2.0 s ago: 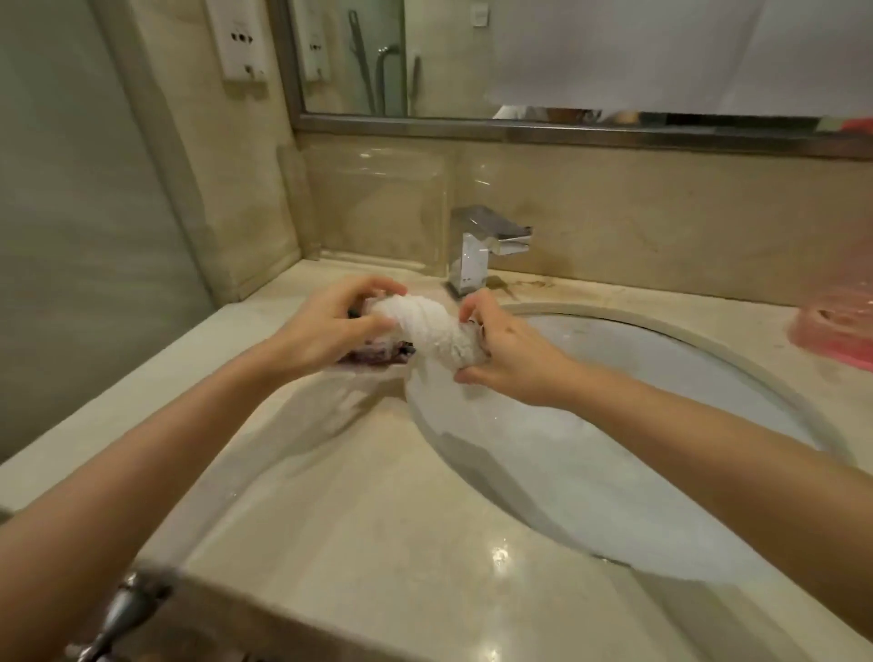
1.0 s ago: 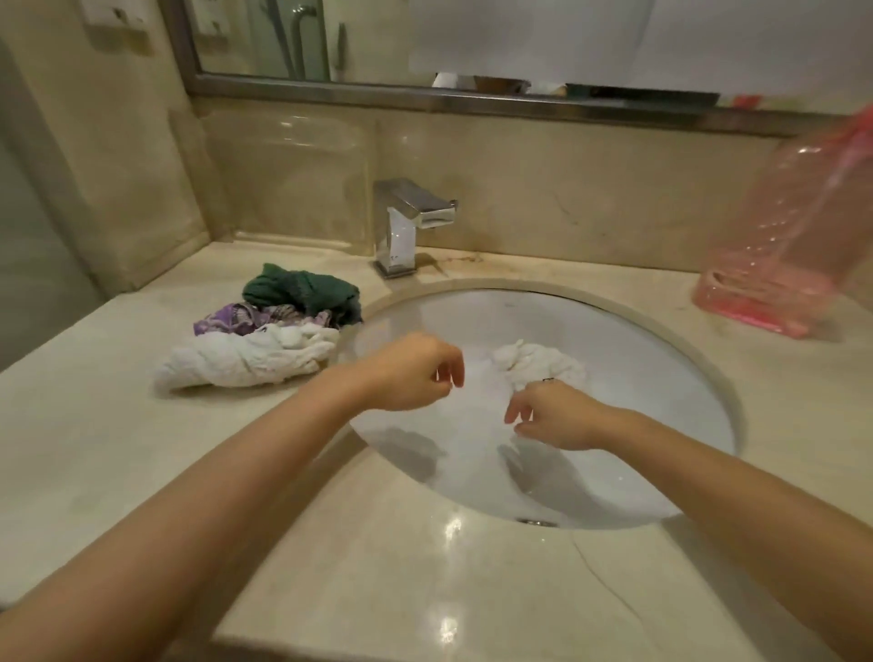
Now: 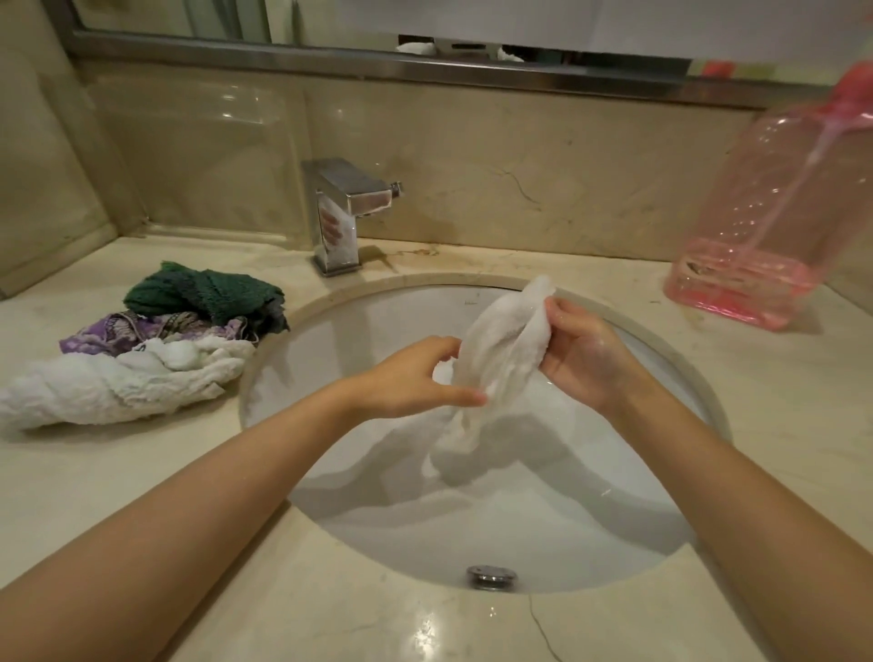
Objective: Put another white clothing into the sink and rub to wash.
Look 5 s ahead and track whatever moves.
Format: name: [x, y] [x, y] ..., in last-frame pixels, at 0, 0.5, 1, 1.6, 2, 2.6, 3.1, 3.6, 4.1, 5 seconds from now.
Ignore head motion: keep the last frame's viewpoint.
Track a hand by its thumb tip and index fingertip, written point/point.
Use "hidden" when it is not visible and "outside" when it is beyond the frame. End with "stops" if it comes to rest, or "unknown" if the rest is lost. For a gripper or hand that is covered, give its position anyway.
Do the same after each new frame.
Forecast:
white cloth with black flower motif: [494, 366] [448, 390] [472, 437] [486, 395] [456, 426] [488, 399] [481, 391] [480, 397] [488, 383] [486, 437]
left hand: [487, 391]/[480, 356] [447, 307]/[451, 328] [476, 310]/[494, 330] [472, 297]/[473, 326] [401, 351]/[397, 287] [464, 426]/[454, 334] [441, 323]/[449, 326] [455, 336]/[449, 350] [464, 321]/[458, 345] [473, 333]/[494, 356]
right hand: [538, 301]/[520, 308] [499, 320]/[484, 341] [475, 301]/[488, 349] [567, 287]/[558, 320] [488, 372]/[483, 327] [503, 363]/[500, 364] [502, 376]/[527, 356] [504, 341]/[515, 361] [553, 311]/[549, 333] [494, 292]/[494, 349]

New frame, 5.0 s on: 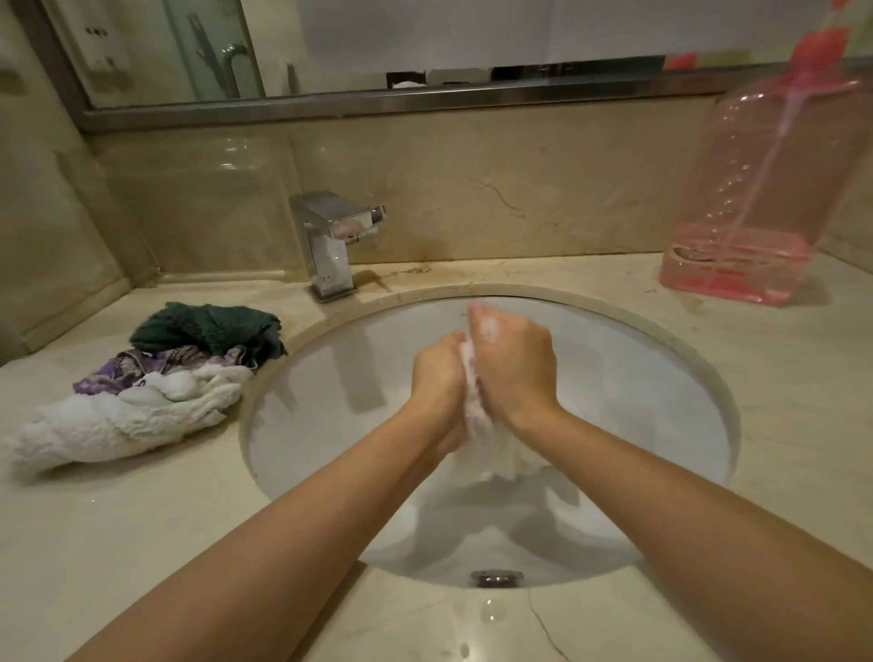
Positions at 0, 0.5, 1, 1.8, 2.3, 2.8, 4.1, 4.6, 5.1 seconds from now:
white cloth with black flower motif: [484, 440] [488, 440] [486, 422] [510, 401] [471, 428] [484, 435] [494, 417] [481, 427] [495, 447]
left hand: [463, 339]/[484, 358] [458, 340]/[479, 354] [458, 321]/[466, 357] [490, 334]/[512, 361] [460, 309]/[478, 343] [462, 335]/[476, 351] [461, 310]/[486, 367] [442, 323]/[457, 342] [461, 332]/[486, 344]
right hand: [475, 295]/[481, 349] [464, 299]/[463, 344] [492, 319]/[493, 351] [542, 309]/[530, 325] [435, 322]/[463, 351] [478, 316]/[472, 353] [501, 303]/[492, 335] [442, 335]/[463, 357] [484, 309]/[480, 350]

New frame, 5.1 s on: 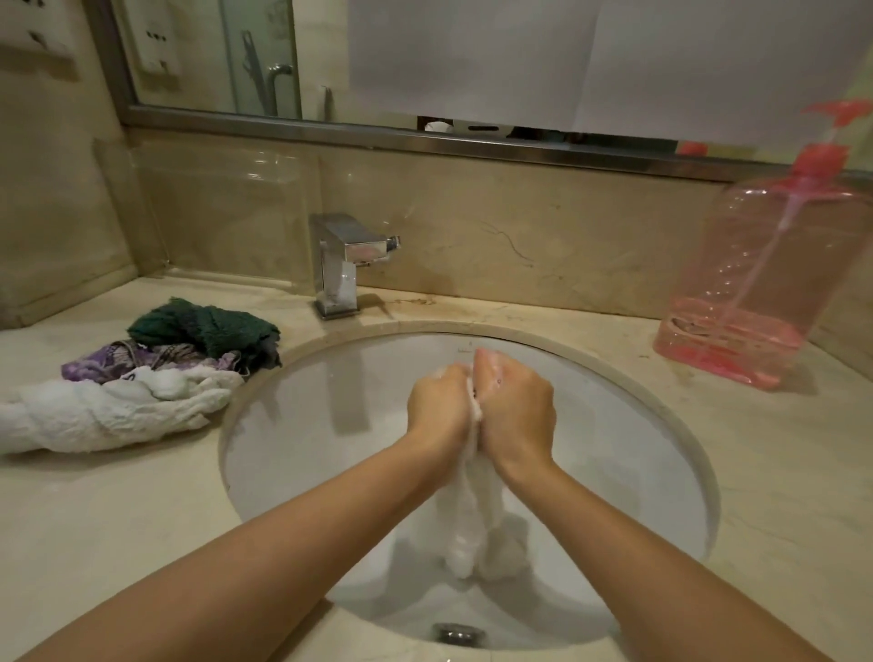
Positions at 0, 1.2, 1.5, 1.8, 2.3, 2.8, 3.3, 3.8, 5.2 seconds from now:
white cloth with black flower motif: [475, 491] [466, 482] [467, 472] [485, 457] [480, 510] [487, 487] [468, 472] [483, 473] [471, 467]
left hand: [457, 370]/[479, 386] [435, 353]/[449, 377] [454, 353]/[463, 402] [479, 358]/[483, 393] [470, 378]/[479, 400] [471, 385]/[487, 405] [432, 344]/[455, 379] [503, 414]/[489, 421] [456, 373]/[449, 419]
right hand: [483, 351]/[473, 391] [441, 381]/[419, 414] [493, 352]/[469, 381] [538, 336]/[523, 373] [468, 351]/[475, 410] [491, 342]/[493, 402] [498, 375]/[478, 371] [500, 355]/[487, 374] [507, 351]/[516, 392]

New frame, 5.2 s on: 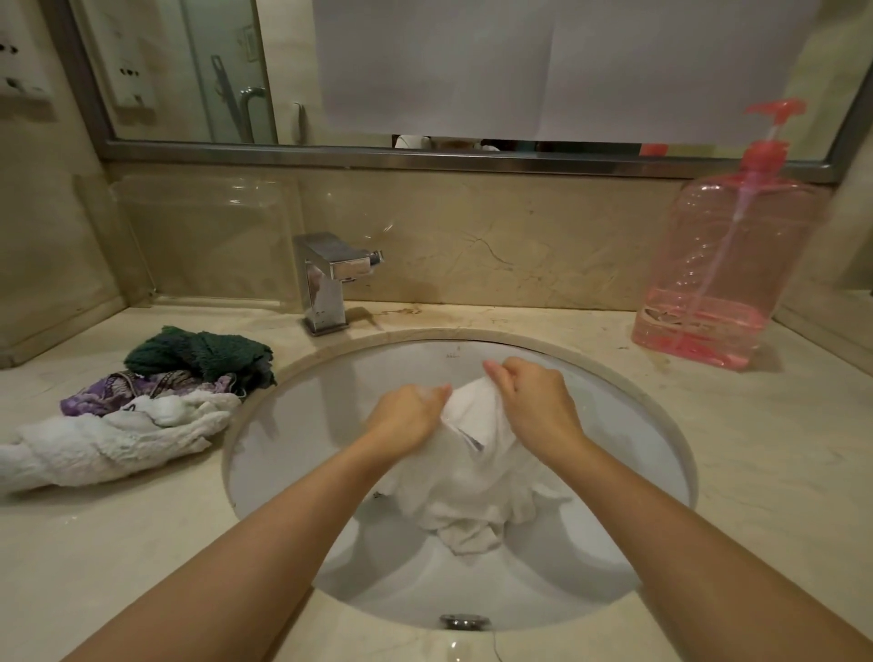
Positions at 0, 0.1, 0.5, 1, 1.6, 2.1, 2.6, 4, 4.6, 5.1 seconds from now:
white cloth with black flower motif: [467, 467] [456, 469] [458, 504] [445, 517] [460, 478] [472, 446] [465, 510] [484, 464] [476, 486] [473, 495]
left hand: [446, 377]/[442, 422] [439, 366]/[455, 402] [452, 385]/[467, 398] [437, 394]/[452, 401] [429, 364]/[459, 408] [442, 354]/[454, 389] [452, 385]/[471, 398] [449, 409]/[462, 431] [457, 385]/[476, 395] unknown
right hand: [492, 353]/[504, 391] [462, 348]/[473, 388] [452, 359]/[464, 397] [411, 388]/[413, 416] [449, 374]/[443, 405] [518, 340]/[503, 361] [438, 363]/[455, 402] [519, 332]/[507, 373] [477, 358]/[477, 397] unknown

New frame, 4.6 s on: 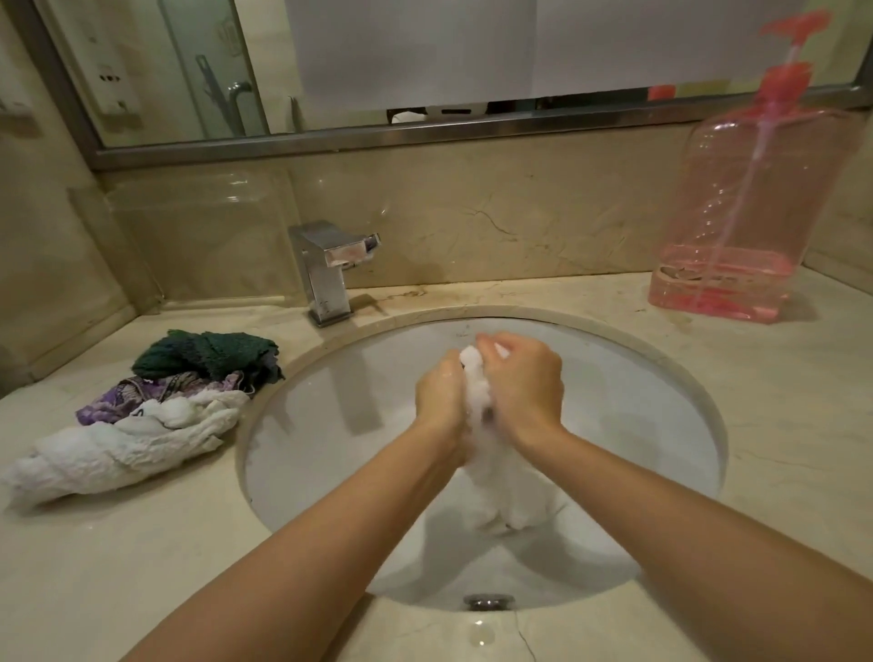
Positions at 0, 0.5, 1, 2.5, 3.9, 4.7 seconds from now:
white cloth with black flower motif: [494, 464] [490, 473] [486, 484] [486, 450] [478, 443] [494, 411]

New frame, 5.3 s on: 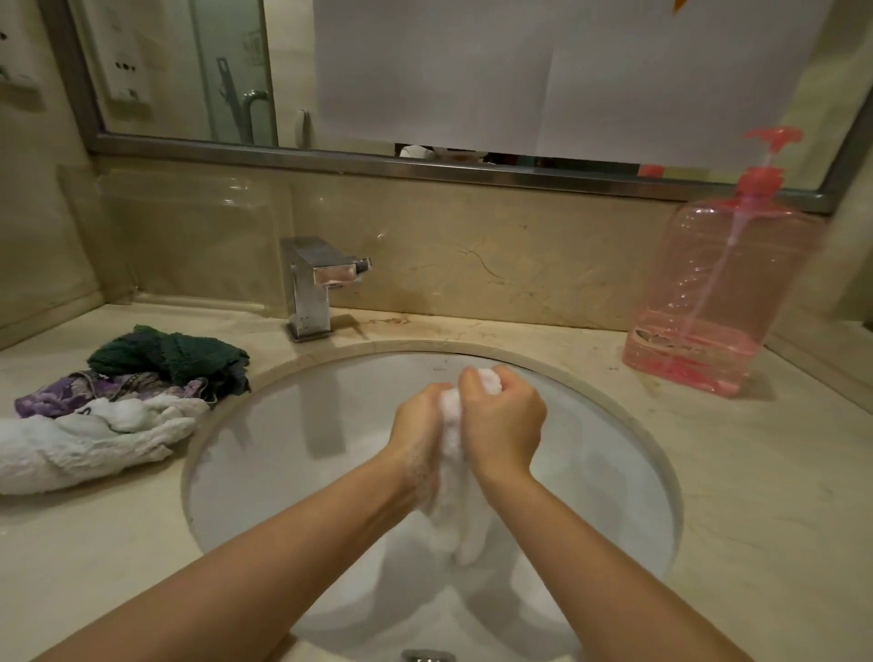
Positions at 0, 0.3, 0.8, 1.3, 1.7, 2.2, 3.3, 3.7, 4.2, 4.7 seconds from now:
white cloth with black flower motif: [454, 480] [431, 509] [469, 491] [454, 471] [439, 470] [481, 456] [437, 505] [467, 478] [461, 430] [433, 418]
left hand: [461, 389]/[488, 407] [427, 394]/[449, 404] [466, 418]/[506, 435] [406, 351]/[447, 398] [422, 368]/[431, 380] [448, 384]/[455, 412] [434, 392]/[464, 419] [441, 371]/[460, 402] [435, 383]/[450, 405] [435, 368]/[465, 412]
right hand: [473, 371]/[478, 404] [426, 383]/[427, 418] [490, 365]/[489, 396] [461, 372]/[465, 371] [450, 411]/[446, 434] [508, 382]/[494, 386] [452, 357]/[452, 421] [491, 359]/[496, 411] [493, 357]/[478, 364] [456, 371]/[429, 375]

